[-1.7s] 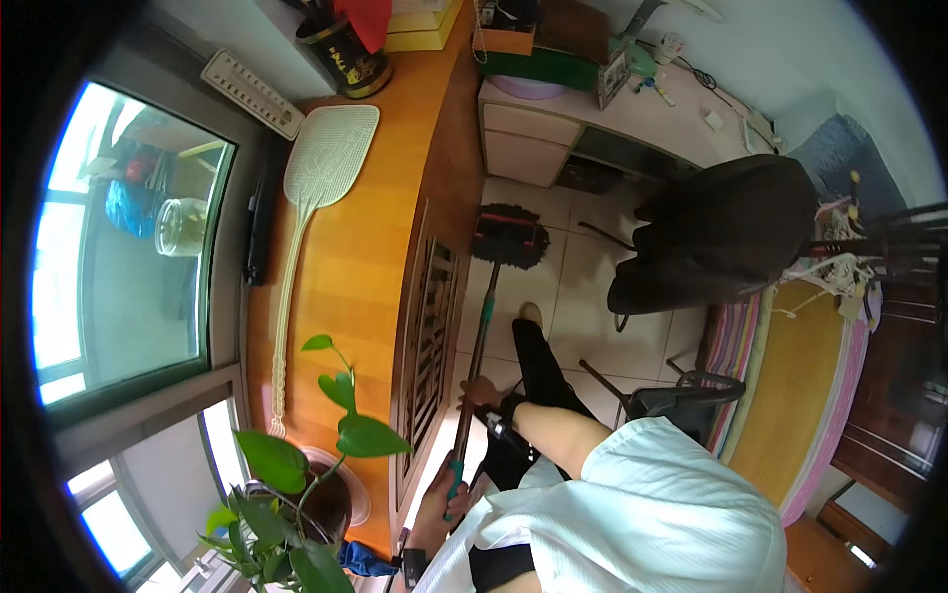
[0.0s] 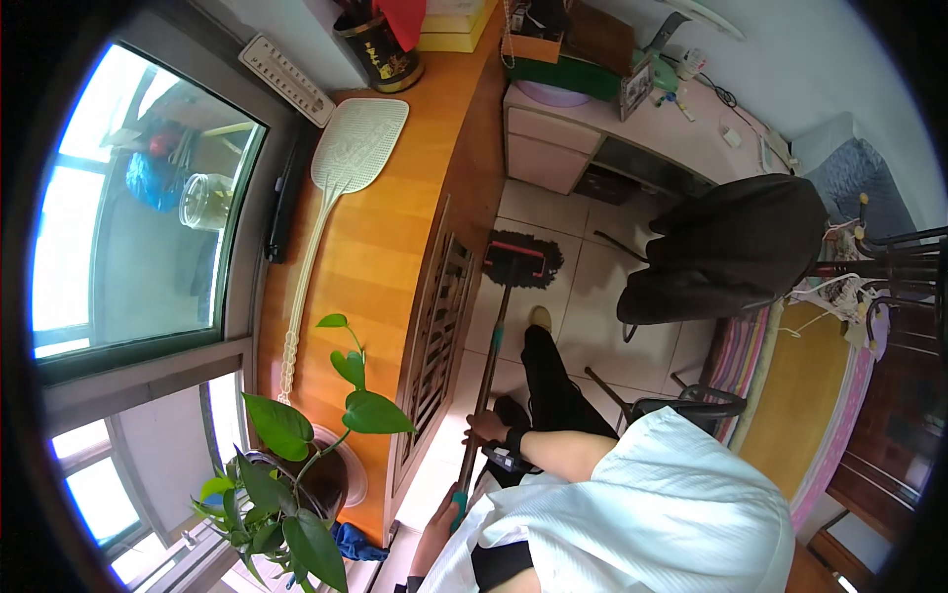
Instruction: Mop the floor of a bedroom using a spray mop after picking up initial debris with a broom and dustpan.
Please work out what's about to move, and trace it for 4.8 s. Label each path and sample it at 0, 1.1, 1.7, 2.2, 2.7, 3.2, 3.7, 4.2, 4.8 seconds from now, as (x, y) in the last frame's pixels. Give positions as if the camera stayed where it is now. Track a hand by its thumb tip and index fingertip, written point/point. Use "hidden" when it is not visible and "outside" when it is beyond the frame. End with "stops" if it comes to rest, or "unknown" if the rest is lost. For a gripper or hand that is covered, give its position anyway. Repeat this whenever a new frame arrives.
flat mop with teal and steel handle: (496, 341) (518, 346) (529, 297) (491, 395) (485, 397) (498, 369) (458, 483) (499, 403) (522, 430)
left hand: (459, 501)/(459, 481) (477, 486)/(476, 463) (488, 437)/(490, 422) (445, 546)/(446, 529) (444, 545)/(453, 557) (477, 499)/(480, 486) outside/(425, 587) (454, 534)/(451, 514) (453, 558)/(451, 537)
right hand: (470, 417)/(471, 423) (486, 414)/(491, 418) (492, 359)/(495, 362) (455, 460)/(454, 466) (458, 466)/(471, 476) (487, 424)/(489, 422) (430, 540)/(436, 548) (464, 453)/(466, 463) (468, 482)/(466, 497)

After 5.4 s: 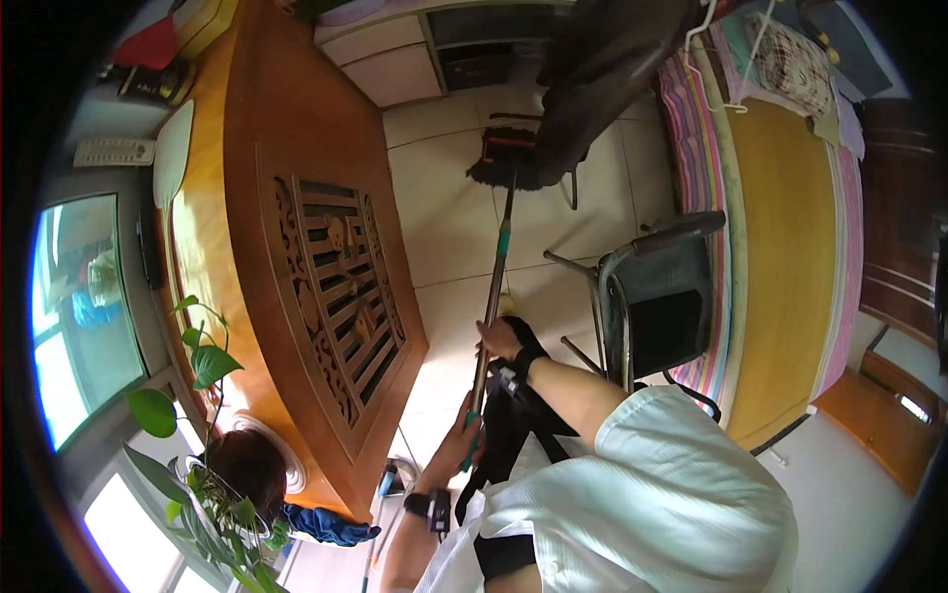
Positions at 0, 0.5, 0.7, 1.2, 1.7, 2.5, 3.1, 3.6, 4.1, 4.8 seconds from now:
flat mop with teal and steel handle: (502, 252) (488, 316) (435, 352) (387, 335) (390, 228) (318, 264) (303, 329) (307, 325) (298, 311) (302, 328)
dark wooden coat rack with jacket and hangers: (644, 44) (644, 44) (644, 44) (644, 44) (679, 21) (603, 8) (437, 19) (354, 24) (349, 15) (294, 50)
left hand: (479, 430)/(470, 403) (445, 508)/(436, 484) (424, 515)/(420, 497) (313, 471)/(336, 455) (245, 391)/(290, 381) (238, 409)/(274, 400) (285, 500)/(320, 491) (303, 504)/(333, 491) (288, 508)/(317, 500) (298, 521)/(330, 509)
right hand: (477, 325)/(479, 344) (438, 410)/(451, 425) (409, 436)/(423, 453) (666, 121)/(658, 114) (748, 9)/(741, 4) outside outside outside outside (243, 2)/outside

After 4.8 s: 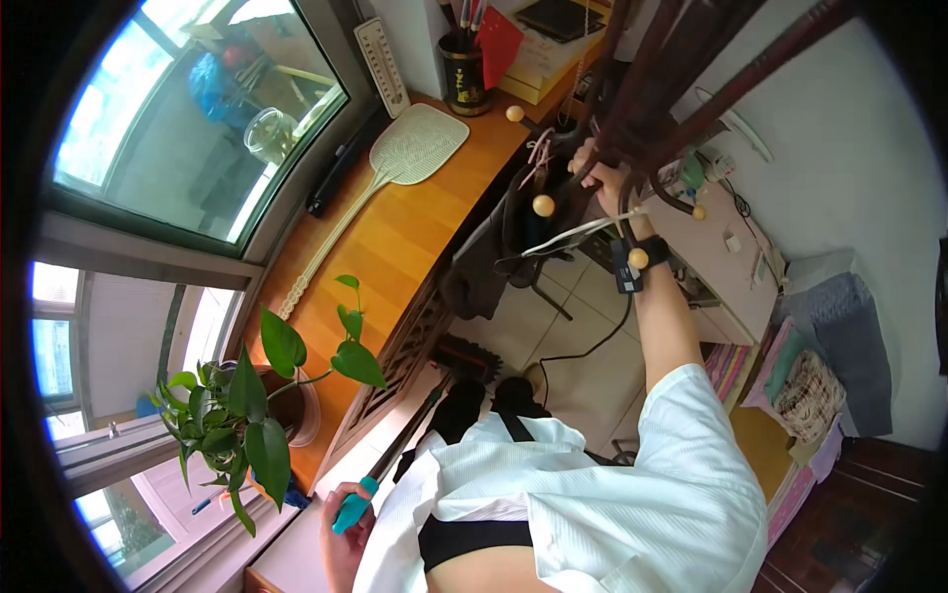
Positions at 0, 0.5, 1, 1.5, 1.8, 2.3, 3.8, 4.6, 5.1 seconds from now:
flat mop with teal and steel handle: (434, 396) (427, 410) (427, 410) (445, 394) (457, 411) (547, 407) (618, 341) (664, 371) (666, 382)
dark wooden coat rack with jacket and hangers: (555, 200) (550, 202) (545, 218) stops
left hand: (331, 493)/(363, 501) (338, 483)/(367, 487) (335, 476)/(362, 479) (326, 442)/(362, 460) (308, 476)/(357, 496) (356, 481)/(374, 495) (523, 397)/(521, 382) (595, 391)/(591, 377) (589, 406)/(588, 393)
right hand: (582, 159)/(593, 164) (574, 167)/(574, 164) (627, 222)/(623, 204) (407, 390)/(402, 387) (412, 397)/(408, 400) (494, 394)/(487, 399) (551, 347)/(540, 352) (613, 367)/(603, 367) (609, 379)/(602, 380)

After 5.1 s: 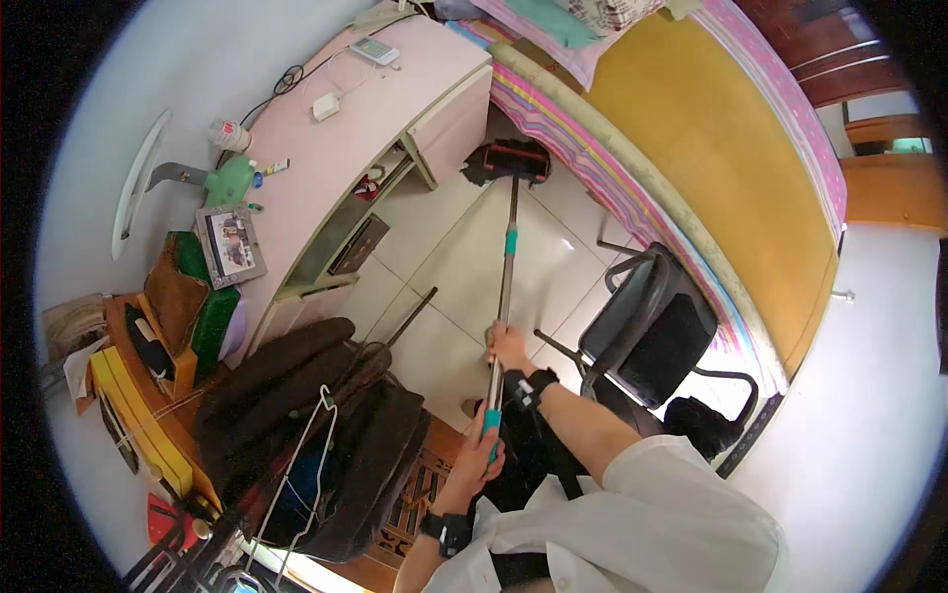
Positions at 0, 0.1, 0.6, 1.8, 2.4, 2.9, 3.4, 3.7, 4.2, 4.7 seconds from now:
flat mop with teal and steel handle: (510, 249) (504, 285) (500, 208) (501, 302) (429, 318) (455, 350) (516, 302) (477, 354) (480, 431) (519, 381)
left hand: (494, 435)/(485, 411) (476, 470)/(469, 446) (458, 363)/(453, 345) (455, 482)/(452, 464) (419, 514)/(416, 493) (450, 557)/(456, 540) (490, 485)/(486, 457) (476, 529)/(467, 501) (493, 585)/(487, 560) (528, 531)/(519, 505)
right hand: (491, 326)/(491, 334) (478, 362)/(477, 370) (469, 262)/(468, 279) (467, 390)/(476, 388) (412, 408)/(426, 411) (436, 430)/(442, 438) (491, 352)/(493, 364) (465, 397)/(470, 413) (479, 454)/(483, 462) (514, 411)/(517, 403)

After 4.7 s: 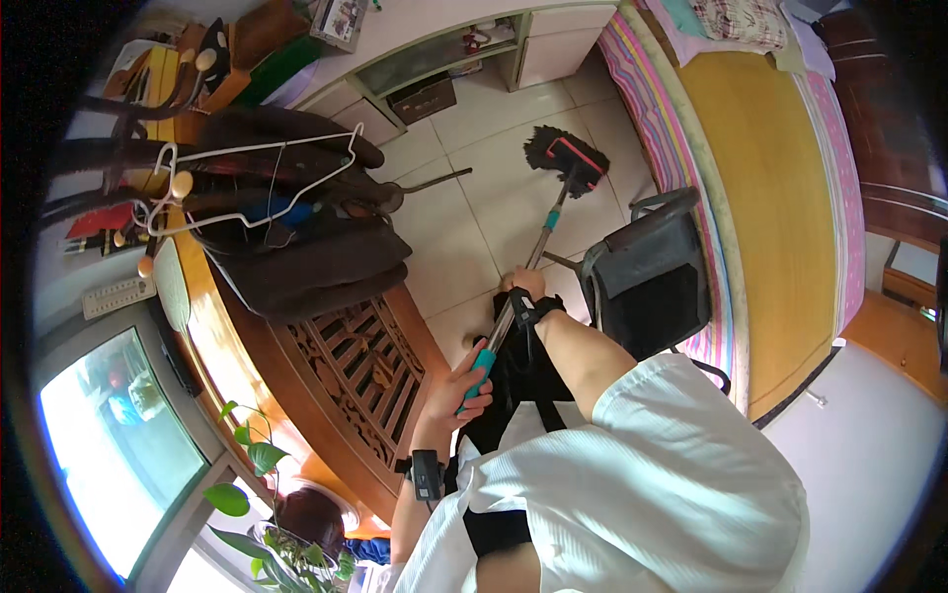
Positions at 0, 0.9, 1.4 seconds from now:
flat mop with teal and steel handle: (547, 230) (462, 421) (496, 321)
left hand: (485, 371)/(487, 344) (476, 562)/(467, 544) (510, 482)/(502, 458)
right hand: (513, 280)/(519, 275) (457, 461)/(466, 467) (493, 366)/(497, 376)

